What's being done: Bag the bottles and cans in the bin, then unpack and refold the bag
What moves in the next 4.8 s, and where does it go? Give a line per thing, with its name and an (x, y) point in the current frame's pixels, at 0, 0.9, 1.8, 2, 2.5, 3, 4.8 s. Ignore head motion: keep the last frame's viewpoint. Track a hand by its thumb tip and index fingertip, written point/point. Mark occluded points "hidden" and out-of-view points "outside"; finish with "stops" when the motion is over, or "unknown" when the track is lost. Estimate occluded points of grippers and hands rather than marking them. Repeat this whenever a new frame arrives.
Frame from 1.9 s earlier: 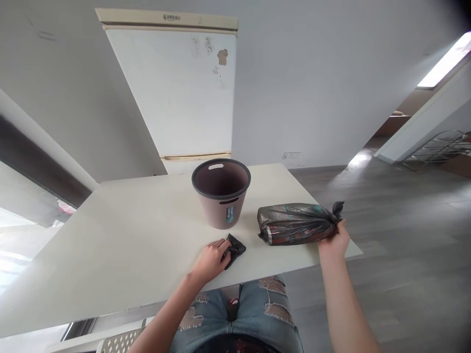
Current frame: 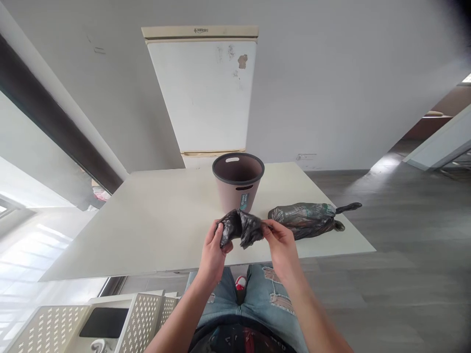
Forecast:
empty black bin liner: (241, 228) (238, 250) (242, 261) (238, 268) (227, 278) (264, 279) hidden
left hand: (221, 222)/(225, 222) (198, 236)/(207, 233) (185, 233)/(189, 234) (168, 232)/(176, 230) (156, 237)/(159, 240) (182, 241)/(186, 241) (193, 231)/(207, 217)
right hand: (262, 223)/(258, 227) (269, 221)/(268, 221) (290, 223)/(286, 229) (299, 224)/(294, 230) (271, 254)/(270, 250) (320, 236)/(317, 237) (325, 204)/(326, 191)

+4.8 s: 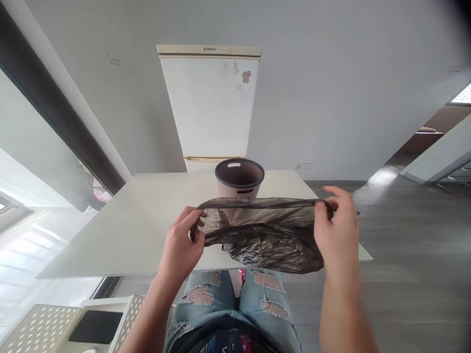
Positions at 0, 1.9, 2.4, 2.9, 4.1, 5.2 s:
empty black bin liner: (263, 233) (274, 200) (241, 199) (231, 199) (242, 197) (241, 197)
left hand: (196, 229)/(209, 217) (273, 283)/(270, 239) (221, 221)/(200, 197) (202, 212)/(195, 197) (208, 192)/(216, 195) (214, 211)/(214, 205)

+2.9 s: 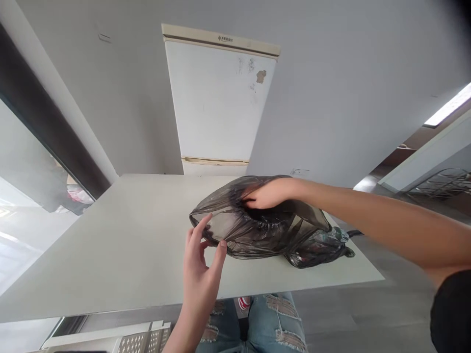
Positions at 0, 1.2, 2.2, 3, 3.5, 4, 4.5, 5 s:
left hand: (222, 239)/(211, 218) (222, 208)/(227, 210) (223, 227)/(223, 219) (223, 235)/(226, 226) (216, 246)/(221, 219) (211, 246)/(215, 225) (220, 246)/(231, 234) (218, 239)/(227, 230)
right hand: (247, 205)/(240, 203) (279, 169)/(273, 181) (286, 204)/(285, 198) unknown

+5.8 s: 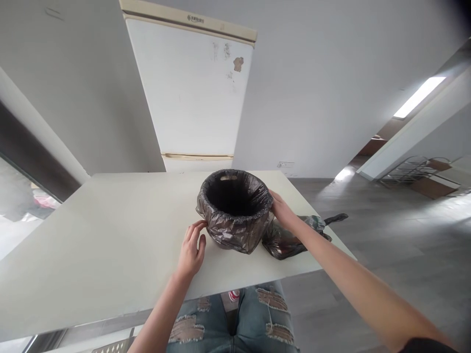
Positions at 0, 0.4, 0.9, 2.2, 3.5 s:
mauve plastic waste bin: (234, 211) (233, 211) (239, 199) (283, 182) (282, 185)
black bag of bottles and cans: (291, 240) (291, 240) (291, 240) (291, 240) (191, 223)
empty black bin liner: (235, 210) (233, 210) (241, 192) (287, 175) (289, 177)
left hand: (202, 235)/(207, 226) (194, 233)/(196, 231) (196, 233)/(198, 231) (200, 233)/(202, 230) (152, 288)/(159, 284)
right hand: (269, 185)/(256, 188) (254, 232)/(248, 218) (262, 197)/(255, 193) (299, 183)/(297, 170) (201, 229)/(200, 203)

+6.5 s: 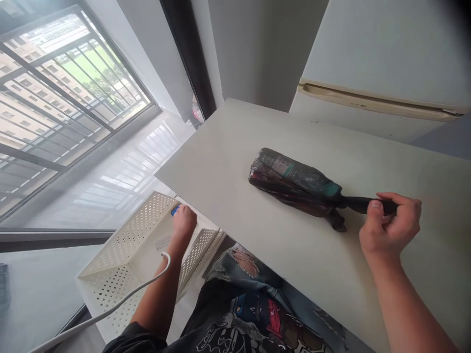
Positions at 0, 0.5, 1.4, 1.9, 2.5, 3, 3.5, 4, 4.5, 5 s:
black bag of bottles and cans: (294, 183) (294, 182) (296, 177) (312, 182) (322, 187) (320, 189) (320, 196) (318, 197) (325, 203) (320, 210)
left hand: (191, 211)/(192, 212) (259, 238)/(255, 250) (315, 186)/(327, 185) (309, 188)/(322, 189) (317, 211)/(328, 213) (309, 209)/(309, 211) (295, 210)/(298, 205) (308, 207)/(309, 207) (287, 214)/(289, 206) (277, 234)/(265, 230)
right hand: (368, 207)/(375, 199) (372, 203)/(375, 197) (363, 209)/(354, 212) (346, 206)/(343, 202) (362, 203)/(356, 201) (353, 209)/(348, 206) (371, 199)/(375, 190) (347, 227)/(350, 218) (415, 200)/(415, 192) (423, 194)/(421, 196)

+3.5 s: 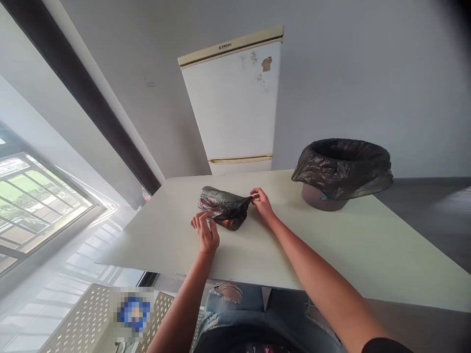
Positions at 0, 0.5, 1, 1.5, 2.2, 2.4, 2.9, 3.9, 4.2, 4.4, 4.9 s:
black bag of bottles and cans: (223, 208) (220, 208) (227, 211) (226, 215) (227, 214) (228, 216) (228, 218) (226, 210) (229, 213) stops
clear plastic bottle with teal cap: hidden hidden hidden hidden hidden hidden hidden (238, 205) (254, 196) (269, 207) (253, 231)
orange drink can: hidden hidden hidden hidden hidden (233, 228) (233, 228) (228, 222) (243, 223) (254, 224) hidden
left hand: (210, 220)/(213, 218) (220, 217)/(225, 218) (203, 223)/(209, 221) (199, 237)/(200, 245) (222, 240)/(225, 230) (224, 253)/(233, 253) (232, 246)/(236, 247) (221, 231)/(213, 215) (234, 230)/(229, 212) (244, 228)/(239, 211) (244, 236)/(240, 227)
right hand: (252, 201)/(251, 195) (242, 218)/(243, 213) (264, 193)/(266, 190) (267, 189)/(269, 190) (268, 192)/(267, 186) (248, 211)/(247, 217) (250, 211)/(247, 215) (243, 211)/(244, 202) (266, 184)/(266, 187) (297, 177)/(290, 184) (268, 193)/(260, 197)

